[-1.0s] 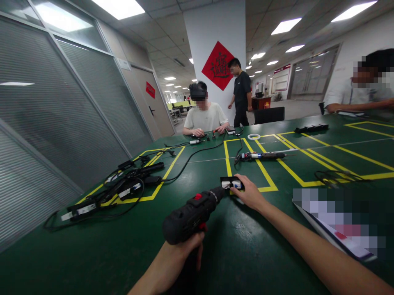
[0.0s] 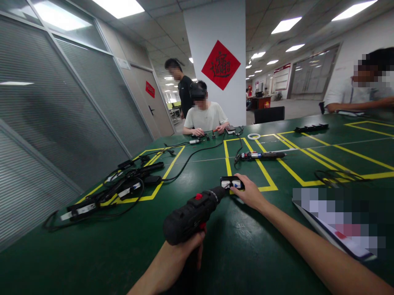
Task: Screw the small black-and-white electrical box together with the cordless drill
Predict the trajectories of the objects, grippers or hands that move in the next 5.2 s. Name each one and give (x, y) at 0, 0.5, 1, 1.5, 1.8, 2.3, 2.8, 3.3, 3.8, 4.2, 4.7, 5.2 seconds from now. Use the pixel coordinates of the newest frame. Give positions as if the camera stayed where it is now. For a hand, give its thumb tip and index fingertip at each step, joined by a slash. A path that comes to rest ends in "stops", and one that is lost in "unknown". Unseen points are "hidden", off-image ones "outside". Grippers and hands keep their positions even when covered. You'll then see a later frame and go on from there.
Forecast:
left hand: (205, 230)/(209, 244) (204, 229)/(209, 235) (204, 230)/(208, 245) (204, 229)/(207, 247) (204, 229)/(208, 235) (203, 229)/(208, 235) (204, 229)/(207, 239) (204, 229)/(208, 238) (204, 228)/(207, 243) (204, 229)/(208, 237) (205, 228)/(208, 247) (204, 228)/(209, 230)

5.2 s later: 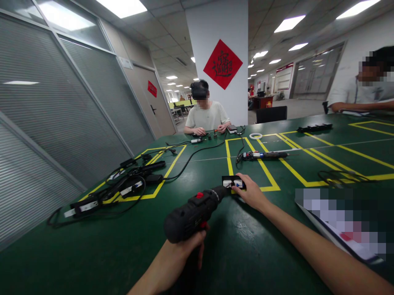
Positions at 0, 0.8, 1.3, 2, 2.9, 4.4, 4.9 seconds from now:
left hand: (206, 227)/(211, 229) (206, 229)/(207, 251) (206, 227)/(210, 235) (206, 229)/(212, 239) (207, 228)/(210, 237) (205, 228)/(211, 233) (207, 228)/(210, 242)

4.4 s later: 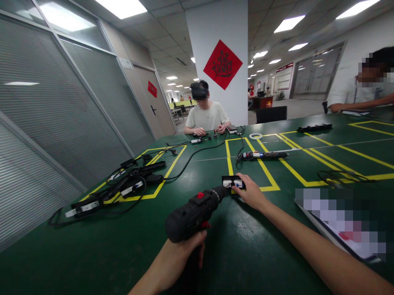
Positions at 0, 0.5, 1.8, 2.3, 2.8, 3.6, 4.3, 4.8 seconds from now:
left hand: (205, 228)/(211, 233) (207, 228)/(210, 242) (206, 228)/(209, 251) (207, 227)/(211, 233) (206, 226)/(209, 235) (208, 228)/(212, 239) (207, 227)/(212, 235) (207, 229)/(212, 239)

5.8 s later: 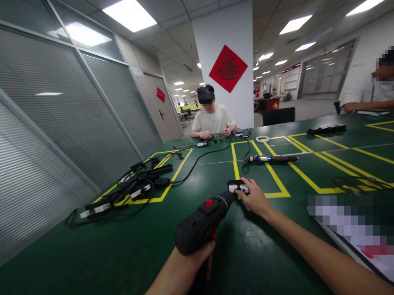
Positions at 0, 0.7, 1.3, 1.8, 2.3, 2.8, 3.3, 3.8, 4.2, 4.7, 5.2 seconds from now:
left hand: (214, 237)/(219, 251) (216, 238)/(215, 265) (216, 239)/(218, 246) (215, 238)/(217, 256) (214, 238)/(216, 262) (214, 238)/(218, 246) (213, 237)/(219, 249) (214, 238)/(219, 253) (214, 238)/(218, 257) (214, 238)/(211, 266) (214, 237)/(219, 252)

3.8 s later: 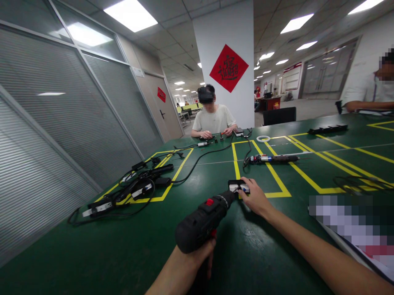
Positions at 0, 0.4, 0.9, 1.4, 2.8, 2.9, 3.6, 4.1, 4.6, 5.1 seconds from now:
left hand: (215, 237)/(220, 251) (215, 237)/(219, 256) (215, 237)/(212, 265) (216, 236)/(220, 251) (215, 237)/(220, 249) (215, 236)/(221, 244) (216, 237)/(217, 263) (215, 236)/(220, 254) (214, 236)/(219, 245) (217, 237)/(219, 260)

